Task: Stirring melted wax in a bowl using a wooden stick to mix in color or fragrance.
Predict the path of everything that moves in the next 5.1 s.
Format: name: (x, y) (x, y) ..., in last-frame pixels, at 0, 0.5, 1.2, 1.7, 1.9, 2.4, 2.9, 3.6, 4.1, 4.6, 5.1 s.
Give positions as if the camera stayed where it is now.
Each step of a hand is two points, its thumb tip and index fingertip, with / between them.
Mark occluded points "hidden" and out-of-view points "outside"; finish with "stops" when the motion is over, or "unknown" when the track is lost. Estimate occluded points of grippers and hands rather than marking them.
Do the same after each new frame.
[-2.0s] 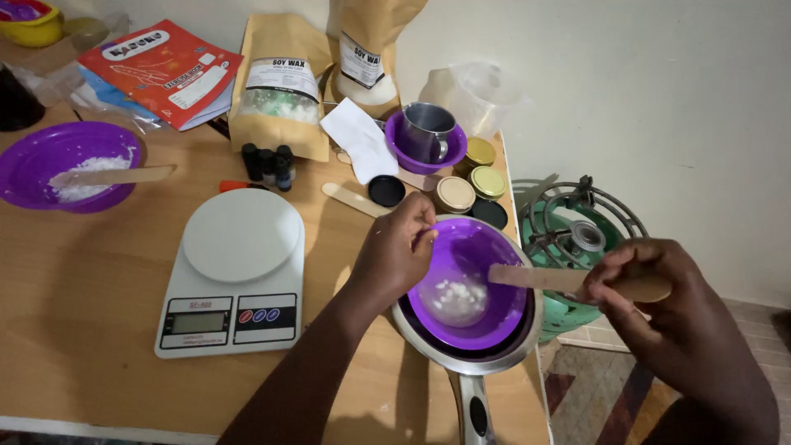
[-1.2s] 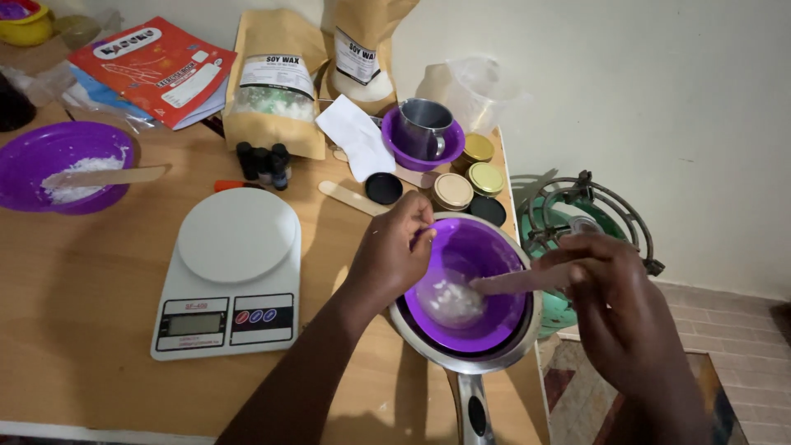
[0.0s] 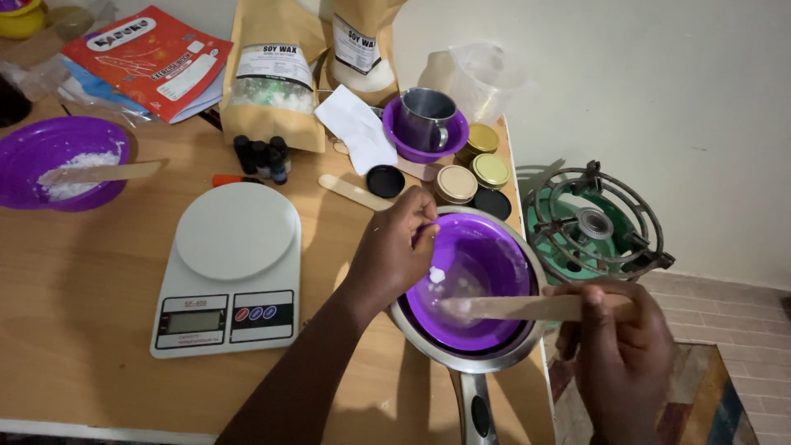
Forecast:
wooden stirring stick: (538, 308) (517, 313) (536, 279) (550, 307) (524, 287) (525, 311) (537, 321) (543, 319) (540, 300) (541, 324) (549, 314)
right hand: (592, 286)/(575, 297) (561, 326)/(543, 323) (593, 293)/(580, 299) (601, 301)/(598, 315) (568, 303)/(557, 299) (565, 313)/(553, 318) (582, 316)/(561, 317) (591, 317)/(577, 326) (579, 313)/(568, 313) (591, 318)/(586, 326) (608, 320)/(607, 325)

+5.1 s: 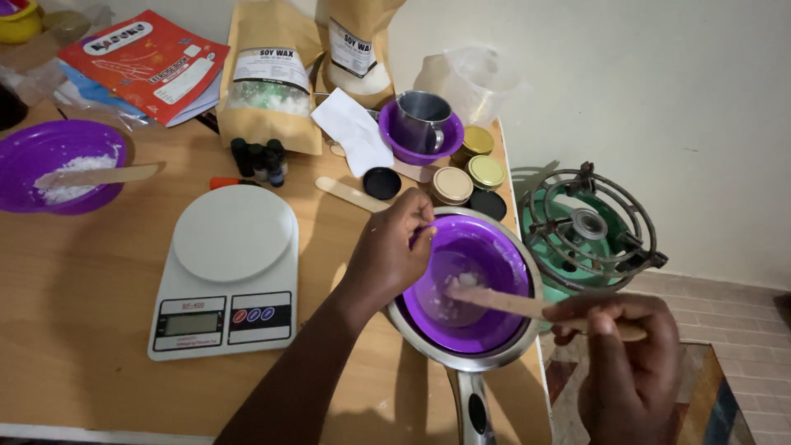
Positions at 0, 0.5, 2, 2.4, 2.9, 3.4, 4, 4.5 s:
wooden stirring stick: (544, 310) (549, 307) (553, 314) (547, 303) (517, 300) (531, 322) (534, 292) (536, 313)
right hand: (601, 315)/(599, 320) (603, 308)/(600, 316) (602, 309)/(593, 319) (599, 307)/(593, 310) (560, 318)/(545, 314) (575, 324)/(564, 326) (575, 305)/(567, 302) (580, 312)/(570, 319)

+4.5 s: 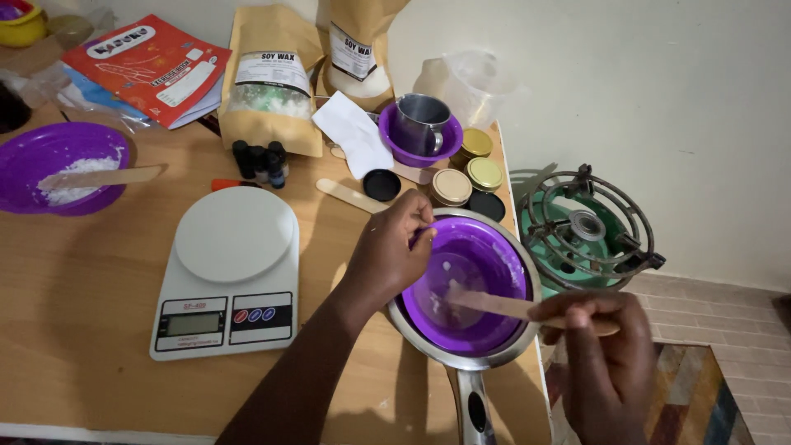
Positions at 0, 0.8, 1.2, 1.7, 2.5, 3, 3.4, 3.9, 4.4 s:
wooden stirring stick: (534, 311) (528, 322) (541, 318) (530, 290) (536, 290) (523, 299) (533, 302) (539, 318) (537, 302)
right hand: (577, 309)/(567, 316) (575, 319)/(568, 326) (590, 313)/(580, 324) (570, 304)/(562, 305) (579, 295)/(571, 294) (568, 310)/(562, 304) (573, 314)/(564, 309) (587, 314)/(584, 322) (581, 304)/(573, 301)

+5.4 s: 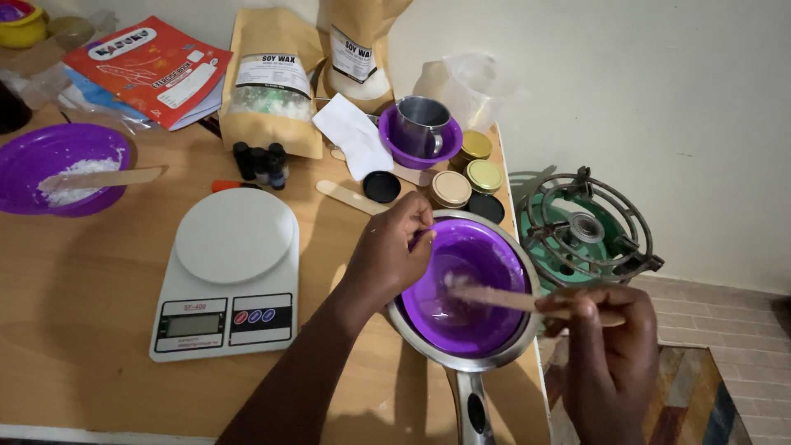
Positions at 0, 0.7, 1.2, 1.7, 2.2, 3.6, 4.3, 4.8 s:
wooden stirring stick: (538, 304) (538, 304) (524, 295) (511, 307) (512, 321) (540, 323) (545, 297) (545, 313)
right hand: (587, 301)/(580, 300) (584, 301)/(575, 304) (560, 302)/(554, 301) (548, 322)/(545, 318) (555, 327)/(547, 323) (585, 308)/(573, 320) (582, 301)/(583, 307) (594, 307)/(592, 309)

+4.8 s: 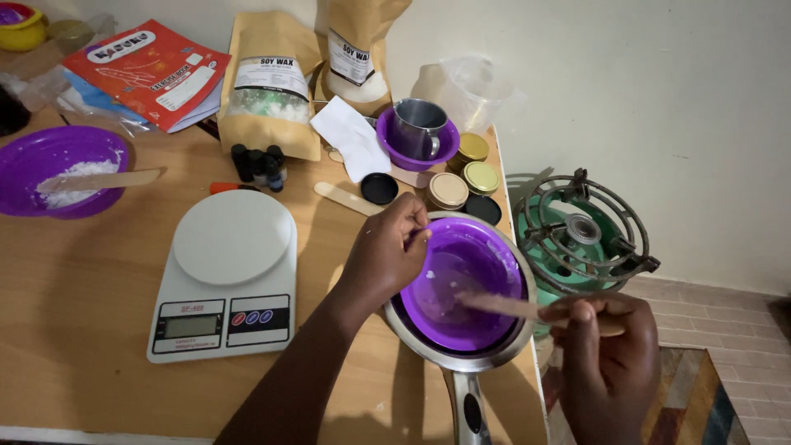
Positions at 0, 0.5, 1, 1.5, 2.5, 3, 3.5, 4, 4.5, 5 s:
wooden stirring stick: (540, 313) (532, 300) (516, 290) (519, 288) (516, 284) (504, 298) (522, 283) (506, 294) (519, 311) (531, 316)
right hand: (587, 306)/(586, 309) (545, 307)/(568, 300) (535, 305)/(560, 271) (555, 308)/(544, 292) (557, 303)/(547, 290) (544, 315)/(534, 300) (565, 303)/(556, 291) (550, 307)/(542, 296) (564, 324)/(547, 317) (560, 321)/(546, 309)

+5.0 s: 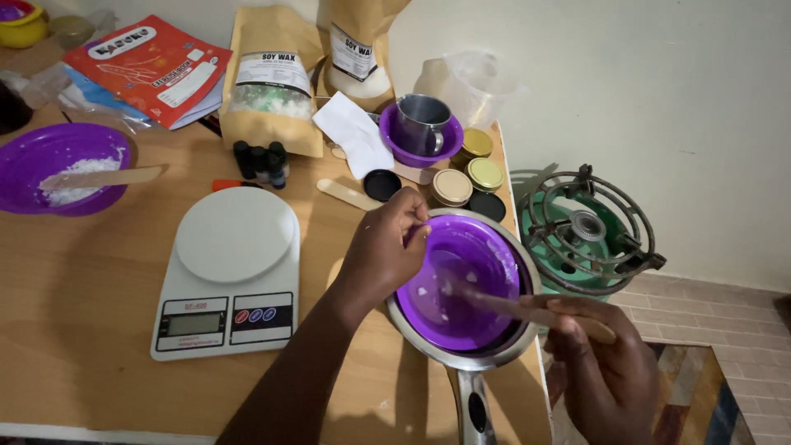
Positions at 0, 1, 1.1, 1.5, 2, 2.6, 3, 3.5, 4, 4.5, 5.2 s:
wooden stirring stick: (536, 314) (549, 328) (565, 325) (595, 295) (613, 282) (611, 268) (608, 259) (589, 231) (574, 240) (575, 243) (524, 195)
right hand: (567, 319)/(552, 307) (602, 324)/(579, 323) (613, 309)/(607, 310) (642, 277)/(647, 277) (670, 261)/(664, 253) (676, 233)/(660, 221) (668, 230)/(658, 225) (643, 192)/(637, 193) (616, 207)/(612, 204) (621, 209)/(611, 208) (557, 163)/(550, 159)

